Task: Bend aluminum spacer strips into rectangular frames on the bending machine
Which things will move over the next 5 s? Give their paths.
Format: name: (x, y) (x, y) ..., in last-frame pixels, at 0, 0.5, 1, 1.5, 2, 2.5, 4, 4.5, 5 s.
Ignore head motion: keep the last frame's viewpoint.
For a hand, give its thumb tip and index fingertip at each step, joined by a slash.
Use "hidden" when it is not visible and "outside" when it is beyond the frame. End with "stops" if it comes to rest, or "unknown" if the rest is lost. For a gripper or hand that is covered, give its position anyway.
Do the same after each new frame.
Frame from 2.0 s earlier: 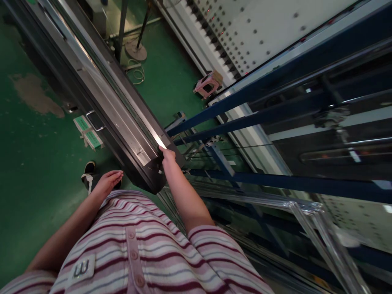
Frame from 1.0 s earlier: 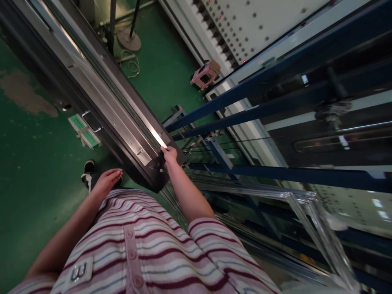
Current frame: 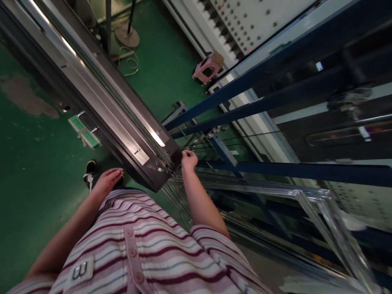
slim metal utility knife: (177, 168) (209, 182) (225, 206) (227, 223) (233, 221) (236, 211) (200, 196) (100, 173) (66, 90)
left hand: (121, 171)/(121, 169) (191, 177)/(195, 175) (220, 198)/(228, 199) (216, 207)/(230, 211) (241, 230)/(228, 216) (236, 225)/(218, 213) (178, 226)/(168, 219) (48, 262)/(48, 245) (7, 175)/(12, 173)
right hand: (181, 152)/(181, 151) (217, 181)/(213, 177) (229, 203)/(229, 200) (230, 225)/(231, 225) (230, 223)/(230, 223) (234, 216)/(234, 212) (202, 193)/(196, 187) (108, 178)/(111, 171) (77, 94)/(77, 93)

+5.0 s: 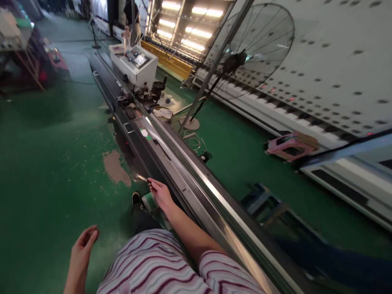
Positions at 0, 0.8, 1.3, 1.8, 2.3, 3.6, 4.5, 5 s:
slim metal utility knife: (143, 179) (157, 132) (155, 124) (157, 127) (159, 131) (173, 146) (176, 146) (166, 135)
left hand: (97, 232)/(95, 226) (127, 134)/(127, 138) (124, 124)/(125, 128) (127, 123)/(128, 127) (125, 124)/(126, 128) (136, 128)/(137, 132) (137, 132)/(138, 136) (132, 129)/(133, 133)
right hand: (150, 183)/(149, 180) (157, 129)/(158, 129) (156, 124)/(155, 123) (159, 126)/(158, 125) (161, 129)/(161, 127) (174, 148)/(173, 148) (176, 146)/(175, 145) (167, 136)/(166, 135)

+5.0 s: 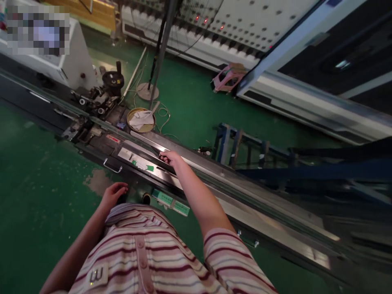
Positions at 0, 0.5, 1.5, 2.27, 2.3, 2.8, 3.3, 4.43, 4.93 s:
slim metal utility knife: (160, 154) (158, 155) (154, 155) (150, 154) (150, 154) (145, 151) hidden (155, 155) (147, 151)
left hand: (127, 188)/(127, 186) (124, 189)/(125, 186) (117, 197)/(119, 194) (119, 195)/(120, 193) (119, 195)/(121, 193) (122, 194)/(124, 192) (118, 194)/(120, 192) stops

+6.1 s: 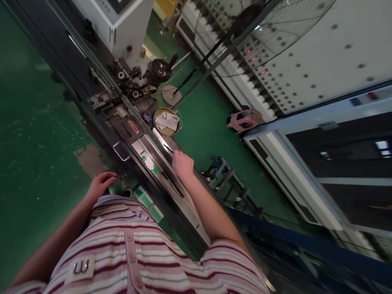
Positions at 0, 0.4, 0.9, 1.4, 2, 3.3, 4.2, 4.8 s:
slim metal utility knife: (169, 150) (166, 138) (168, 140) (173, 142) (147, 161) (164, 150) (125, 104) (123, 109)
left hand: (116, 178)/(117, 176) (116, 180)/(117, 177) (118, 181)/(118, 178) (114, 179)/(115, 176) (132, 158)/(134, 153) (145, 143)/(141, 142) (104, 12)/(104, 15) outside
right hand: (175, 156)/(175, 156) (171, 139)/(168, 137) (173, 142)/(170, 139) (174, 144)/(173, 142) (153, 167)/(150, 165) (169, 152)/(165, 154) (121, 100)/(123, 110) (118, 103)/(122, 116)

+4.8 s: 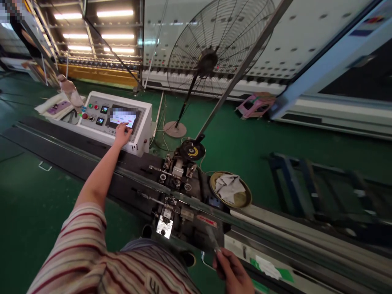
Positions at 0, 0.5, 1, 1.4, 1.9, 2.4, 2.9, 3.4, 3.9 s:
slim metal utility knife: (213, 239) (194, 217) (117, 164) (109, 161) (109, 161) hidden hidden hidden hidden
left hand: (133, 131)/(130, 132) (135, 203)/(135, 200) (104, 226)/(106, 222) (103, 219)/(105, 218) (122, 173)/(119, 170) (121, 163)/(116, 158) (161, 193)/(160, 189) (230, 254)/(227, 252) (237, 265)/(224, 248)
right hand: (218, 252)/(217, 251) (194, 220)/(195, 218) (119, 164)/(118, 163) (126, 192)/(122, 190) (216, 244)/(217, 237) (225, 258)/(226, 248) (209, 238)/(206, 227) (237, 260)/(228, 251) (295, 222)/(290, 218)

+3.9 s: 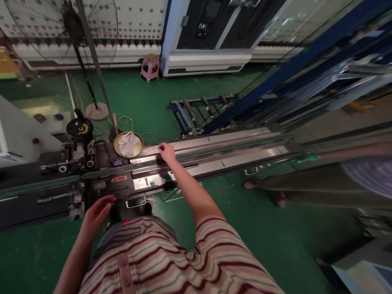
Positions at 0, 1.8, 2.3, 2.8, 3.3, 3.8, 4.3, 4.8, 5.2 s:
rectangular aluminum spacer frame: (205, 181) (252, 175) (257, 179) (262, 191) (269, 206) (263, 203) (224, 195) (225, 199) (222, 197)
small white label strip: (290, 167) (290, 167) (290, 167) (306, 184) (330, 209) (288, 188) (229, 184) (165, 180) (165, 183)
left hand: (111, 205)/(112, 198) (174, 203)/(165, 197) (186, 204)/(175, 197) (198, 199)/(190, 192) (196, 200)/(189, 199) (170, 208)/(161, 205) (159, 213)/(153, 212) (162, 216)/(157, 216) (161, 216)/(157, 215)
right hand: (160, 150)/(158, 149) (206, 172)/(202, 175) (214, 172)/(209, 174) unknown

